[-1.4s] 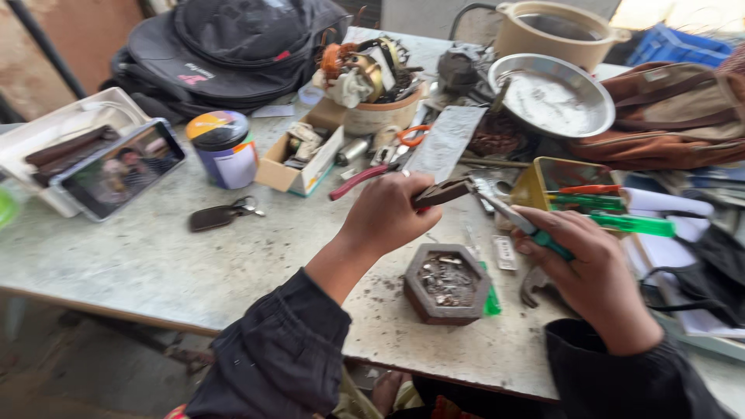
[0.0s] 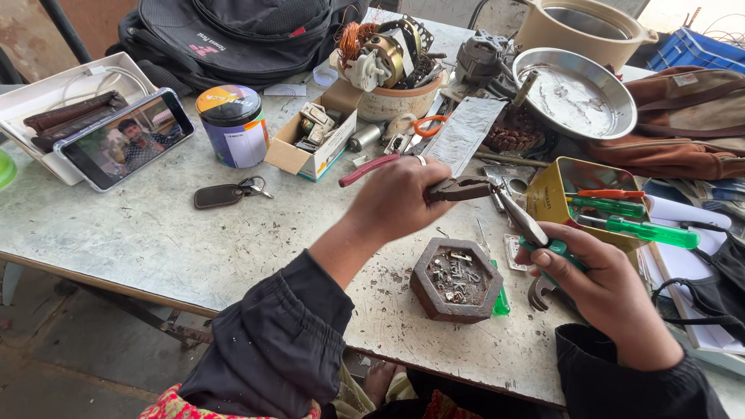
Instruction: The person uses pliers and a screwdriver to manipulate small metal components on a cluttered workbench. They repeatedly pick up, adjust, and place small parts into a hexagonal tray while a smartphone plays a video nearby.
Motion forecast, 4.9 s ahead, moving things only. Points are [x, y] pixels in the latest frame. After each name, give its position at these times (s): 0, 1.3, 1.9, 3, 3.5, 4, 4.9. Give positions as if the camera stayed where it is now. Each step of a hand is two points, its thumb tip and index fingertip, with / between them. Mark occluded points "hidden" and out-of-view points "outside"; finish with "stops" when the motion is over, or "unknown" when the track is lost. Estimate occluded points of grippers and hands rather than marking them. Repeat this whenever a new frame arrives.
red-handled combination pliers: [446, 191] [454, 196] [448, 189] [457, 210] [458, 216] [439, 204] [392, 210]
teal-handled needle-nose pliers: [538, 237] [517, 237] [515, 238] [514, 256] stops
small metal component: [495, 185] [491, 170] [496, 170] [514, 209] [513, 217] [517, 218] [507, 235]
left hand: [456, 197]/[447, 182] [480, 199]/[457, 216] [460, 197]/[451, 189] [461, 215]/[448, 211] [465, 228]/[446, 211] [454, 218]/[435, 197] [498, 236]/[506, 223]
right hand: [540, 257]/[530, 229] [523, 250]/[497, 232] [529, 241]/[496, 224] [511, 237]/[522, 197] [525, 227]/[521, 214] [528, 217]/[520, 213] [521, 244]/[511, 232]

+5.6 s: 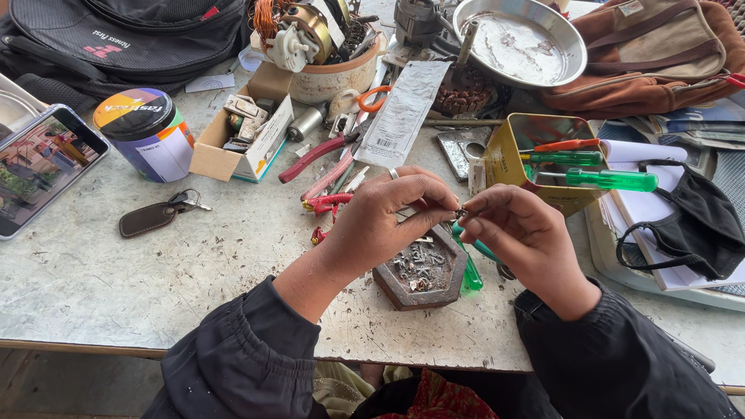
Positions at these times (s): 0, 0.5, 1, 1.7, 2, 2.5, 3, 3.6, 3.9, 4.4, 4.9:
green-handled screwdriver: [470, 271] [470, 271] [470, 271] [470, 271] [470, 271] [470, 271] [464, 267] [477, 224] [530, 199] [522, 192] [517, 190]
small metal component: [460, 213] [460, 211] [454, 210] [467, 218] [465, 221] [433, 180] [405, 155] [398, 145] [400, 151] [407, 161] [412, 163]
left hand: [447, 216]/[451, 204] [453, 220]/[455, 204] [441, 219]/[441, 196] [455, 229]/[463, 213] [453, 228]/[458, 214] [433, 190]/[429, 177] [403, 165]/[407, 148] [389, 153]/[400, 135] [387, 156]/[399, 138] [396, 163]/[407, 148] [400, 169]/[409, 150]
right hand: [477, 225]/[469, 207] [474, 222]/[468, 206] [472, 217]/[469, 202] [477, 212]/[456, 206] [476, 214]/[459, 205] [467, 216]/[461, 199] [472, 281]/[468, 245] [483, 241]/[475, 229] [563, 196]/[552, 194] [580, 198]/[570, 184] [571, 190]/[564, 179]

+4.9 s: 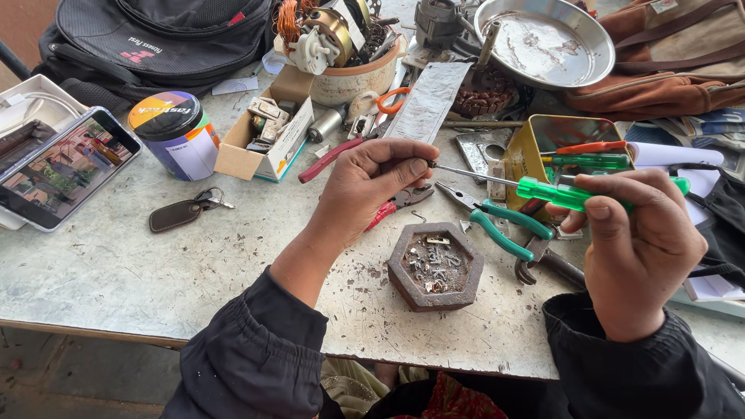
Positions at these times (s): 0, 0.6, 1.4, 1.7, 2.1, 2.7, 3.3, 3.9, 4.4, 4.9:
green-handled screwdriver: [539, 190] [501, 212] [500, 215] [508, 212] [518, 212] [512, 217] [499, 220] [501, 223] [511, 219] [494, 222]
small metal component: [431, 163] [422, 172] [423, 173] [424, 180] [421, 178] [423, 181] [413, 173] [414, 173] [416, 176] [425, 176]
left hand: [419, 168]/[429, 150] [416, 161]/[433, 166] [421, 185]/[429, 166] [427, 193]/[432, 179] [428, 195]/[434, 179] [429, 197]/[434, 183] [420, 188]/[427, 172] [418, 188]/[428, 174] [419, 193]/[429, 176] [426, 192]/[437, 175]
right hand: [595, 190]/[587, 179] [521, 218]/[507, 214] [520, 220]/[497, 212] [511, 223]/[501, 202] [510, 225]/[510, 194] [502, 220]/[496, 201] [487, 228]/[485, 204] [513, 225]/[485, 211] [500, 231]/[494, 206] [499, 231]/[489, 205]

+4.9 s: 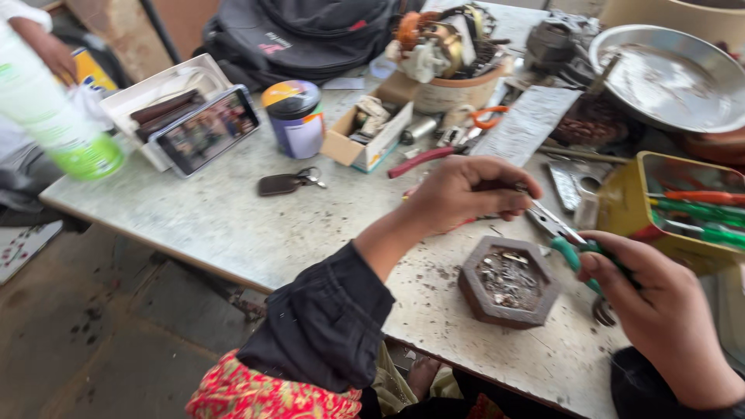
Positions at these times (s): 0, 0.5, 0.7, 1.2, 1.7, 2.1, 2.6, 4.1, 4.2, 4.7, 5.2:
green-handled screwdriver: [589, 248] [591, 242] [594, 239] [576, 216] [575, 227] [592, 228] [580, 244] [593, 240] [583, 242] [604, 238] [606, 233]
small metal component: [523, 190] [527, 179] [522, 172] [509, 154] [516, 178] [507, 185] [509, 193] [508, 204] [516, 203] [526, 185] [521, 178]
left hand: [521, 205]/[535, 192] [528, 198]/[541, 183] [527, 188]/[538, 176] [512, 167]/[523, 155] [519, 191]/[530, 177] [513, 200]/[525, 188] [514, 209]/[525, 197] [519, 222]/[529, 207] [524, 222]/[533, 205] [530, 208]/[538, 194] [524, 198]/[534, 188]
right hand: [589, 260]/[581, 233] [586, 248]/[585, 224] [582, 246]/[590, 225] [573, 223]/[574, 201] [565, 239]/[564, 208] [580, 234]/[576, 210] [573, 257]/[570, 225] [582, 244]/[584, 217] [576, 253]/[575, 219] [580, 241]/[595, 207] [590, 240]/[613, 223]

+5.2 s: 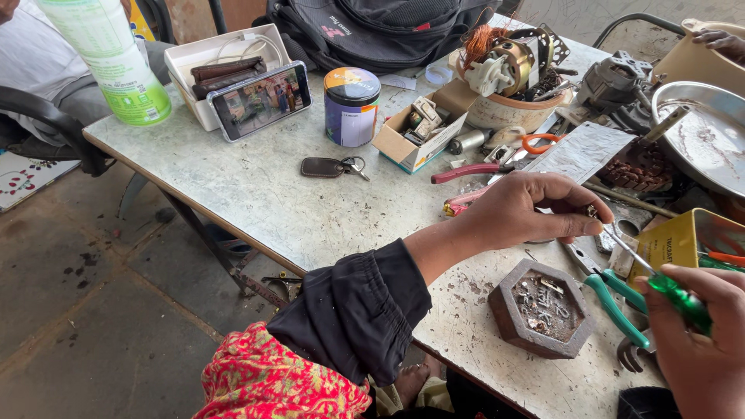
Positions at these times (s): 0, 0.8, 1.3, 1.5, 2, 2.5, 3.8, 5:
green-handled screwdriver: [661, 283] [660, 287] [638, 287] [644, 292] [657, 296] [642, 294] [645, 293] [654, 293]
small metal component: [591, 211] [593, 231] [604, 282] [608, 279] [609, 280] [609, 281] [625, 282] [623, 291]
left hand: [592, 232]/[603, 223] [592, 247]/[610, 232] [601, 281]/[619, 271] [604, 282]/[605, 269] [599, 280]/[611, 267] [598, 281]/[615, 268] [606, 282]/[619, 272] [608, 291]/[626, 274]
right hand: [642, 286]/[670, 275] [628, 288]/[629, 278] [620, 288]/[613, 279] [612, 292]/[618, 278] [616, 292]/[630, 282] [612, 291]/[610, 276] [637, 286]/[620, 283] [639, 299]/[625, 286]

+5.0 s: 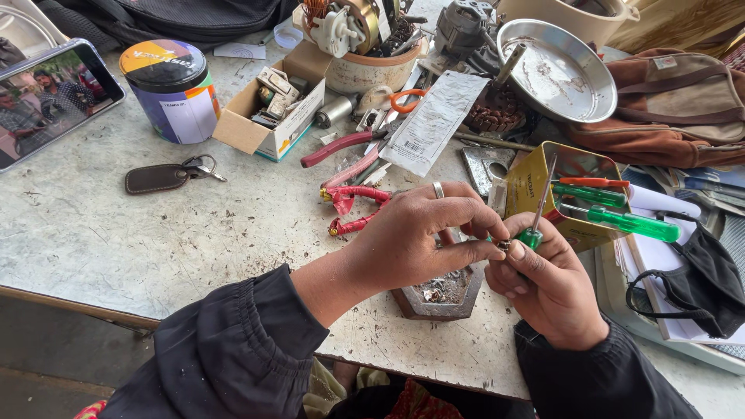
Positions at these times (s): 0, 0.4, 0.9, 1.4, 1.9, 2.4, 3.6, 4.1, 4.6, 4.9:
green-handled screwdriver: [530, 237] [534, 237] [531, 241] [533, 246] [521, 245] [512, 242] [510, 238] [512, 239] [552, 236] [541, 230]
small metal component: [504, 246] [506, 246] [502, 237] [495, 235] [453, 173] [457, 184] [461, 197] [455, 197] [459, 202] [437, 170]
left hand: [490, 254]/[502, 233] [496, 252]/[513, 234] [494, 245]/[504, 227] [488, 245]/[499, 227] [448, 182]/[458, 166] [451, 190]/[461, 177] [459, 204]/[464, 186] [452, 204]/[457, 184] [454, 209]/[459, 193] [433, 174]/[440, 162]
right hand: [519, 247]/[506, 236] [519, 247]/[510, 235] [516, 245]/[509, 232] [501, 247]/[504, 233] [508, 253]/[506, 227] [509, 255]/[492, 230] [507, 252]/[501, 223] [502, 245]/[501, 219] [530, 238]/[517, 217] [523, 238]/[527, 199]

